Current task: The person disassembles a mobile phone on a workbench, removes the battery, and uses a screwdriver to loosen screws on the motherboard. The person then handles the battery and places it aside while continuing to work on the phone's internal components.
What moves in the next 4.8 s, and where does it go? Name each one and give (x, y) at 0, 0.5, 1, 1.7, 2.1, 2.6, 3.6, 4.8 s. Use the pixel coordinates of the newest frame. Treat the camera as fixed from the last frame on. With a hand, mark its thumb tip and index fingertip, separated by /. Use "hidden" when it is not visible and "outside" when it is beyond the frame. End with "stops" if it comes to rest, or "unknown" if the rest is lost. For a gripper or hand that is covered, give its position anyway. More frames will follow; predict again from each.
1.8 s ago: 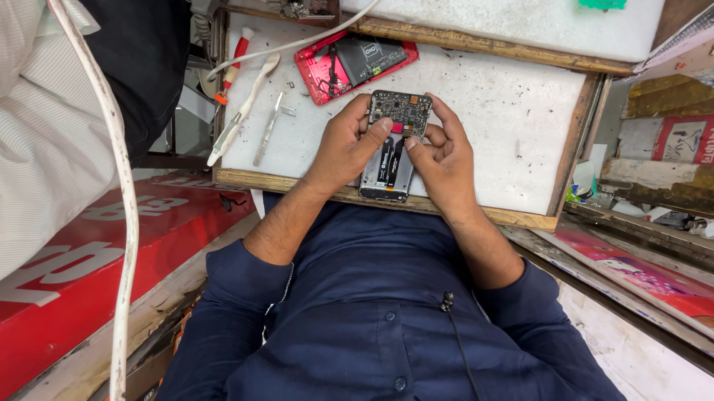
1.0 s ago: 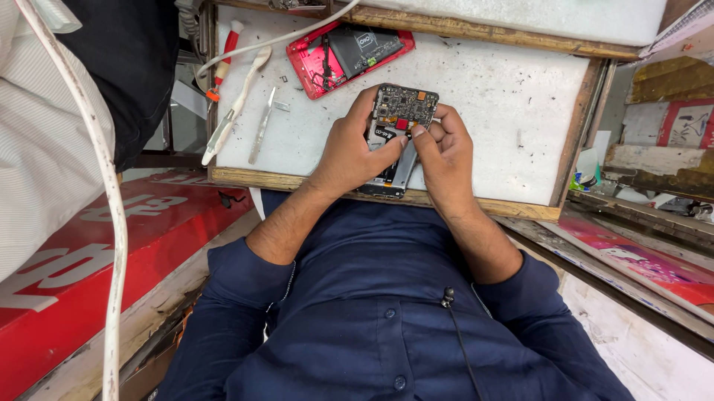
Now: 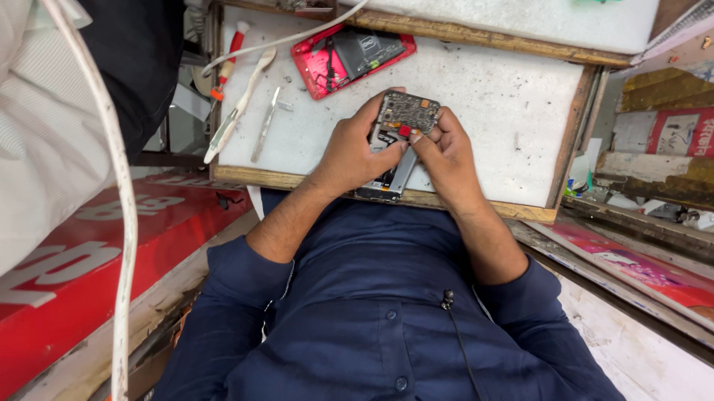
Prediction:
opened phone with exposed motherboard: (396, 146) (395, 147) (397, 144) (404, 125) (405, 108) stops
left hand: (402, 146)/(399, 90) (402, 144)/(397, 87) (397, 133)/(399, 82) (392, 172)/(399, 134) (403, 154)/(416, 133) (409, 154)/(428, 134) (420, 149)/(433, 128) (425, 150)/(441, 124)
right hand: (414, 136)/(413, 116) (411, 133)/(413, 116) (434, 129)/(427, 109) (475, 124)/(474, 112) (450, 136)/(450, 119) (446, 132)/(449, 121) (449, 131)/(451, 122) (451, 127)/(453, 120)

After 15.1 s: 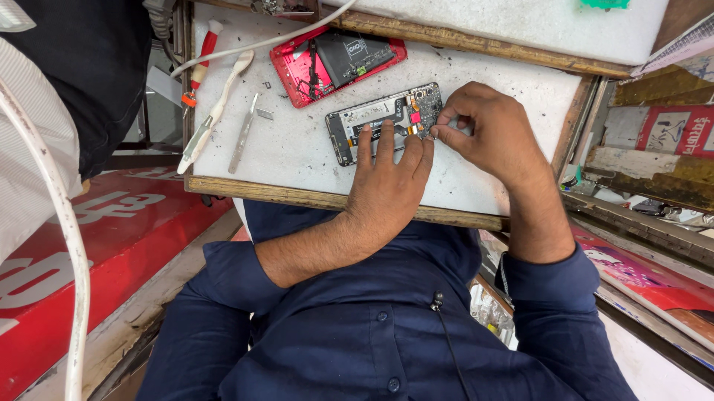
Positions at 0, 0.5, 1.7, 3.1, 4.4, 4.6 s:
opened phone with exposed motherboard: (386, 124) (386, 124) (386, 123) (387, 123) (399, 160) (399, 161)
left hand: (414, 174)/(424, 138) (415, 175)/(425, 137) (415, 175)/(426, 135) (407, 167)/(419, 135) (405, 169)/(391, 151) (407, 170)/(391, 154)
right hand: (439, 132)/(445, 122) (439, 132)/(445, 121) (436, 132)/(444, 121) (446, 128)/(451, 120) (438, 164)/(436, 146) (437, 164)/(437, 148)

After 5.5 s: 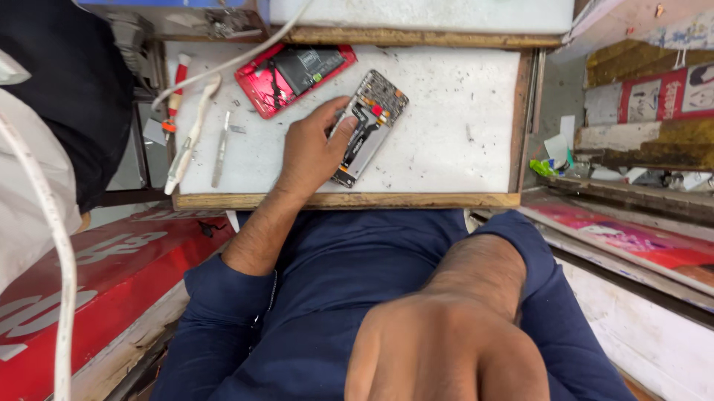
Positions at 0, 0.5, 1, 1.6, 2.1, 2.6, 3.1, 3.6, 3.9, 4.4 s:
opened phone with exposed motherboard: (364, 128) (352, 113) (382, 130) (388, 124) stops
left hand: (354, 120)/(349, 99) (350, 124)/(332, 108) (324, 170)/(318, 152) (340, 158)/(331, 123) (343, 161)/(335, 122) (351, 162)/(331, 116) (373, 189)/(374, 140) (336, 161)/(335, 133) (343, 160)/(334, 121) (351, 152)/(335, 107)
right hand: outside/(503, 375) (379, 170)/(374, 152) (405, 170)/(400, 112) (361, 172)/(360, 127) (365, 167)/(373, 112) (364, 166)/(370, 113) (377, 157)/(382, 102) (376, 156)/(389, 99) (373, 159)/(375, 112) (385, 154)/(394, 99)

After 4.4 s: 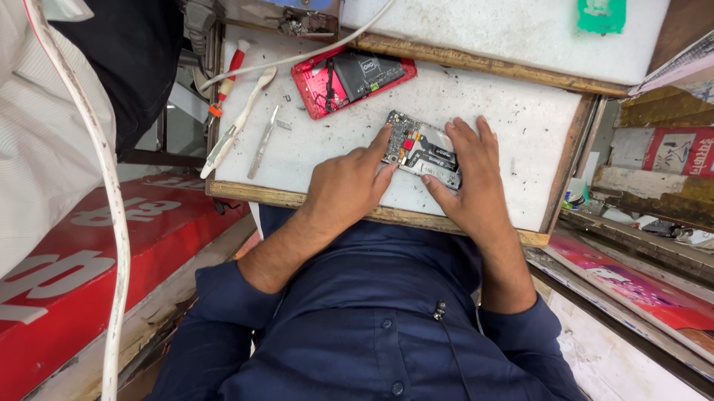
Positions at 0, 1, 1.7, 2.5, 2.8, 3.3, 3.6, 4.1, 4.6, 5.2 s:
opened phone with exposed motherboard: (431, 150) (425, 149) (435, 162) (416, 147) (413, 148) stops
small black strip-shaped phone part: (330, 81) (330, 81) (330, 81) (330, 81) (330, 81) (328, 80) (327, 79) (324, 78) (324, 131) hidden
left hand: (392, 171)/(384, 124) (401, 150)/(388, 118) (435, 169)/(422, 133) (424, 193)/(434, 136) (410, 184)/(443, 138) (335, 101)/(326, 84) (334, 87)/(326, 83) (323, 80)/(323, 66) (312, 134)/(309, 124) (339, 102)/(327, 95)
right hand: (425, 179)/(447, 127) (421, 181)/(437, 130) (456, 163)/(452, 150) (471, 143)/(448, 130) (489, 142)/(489, 114) (479, 150)/(486, 129) (482, 148)/(488, 129) (477, 148)/(478, 130) (486, 148)/(474, 136) (487, 146)/(479, 139)

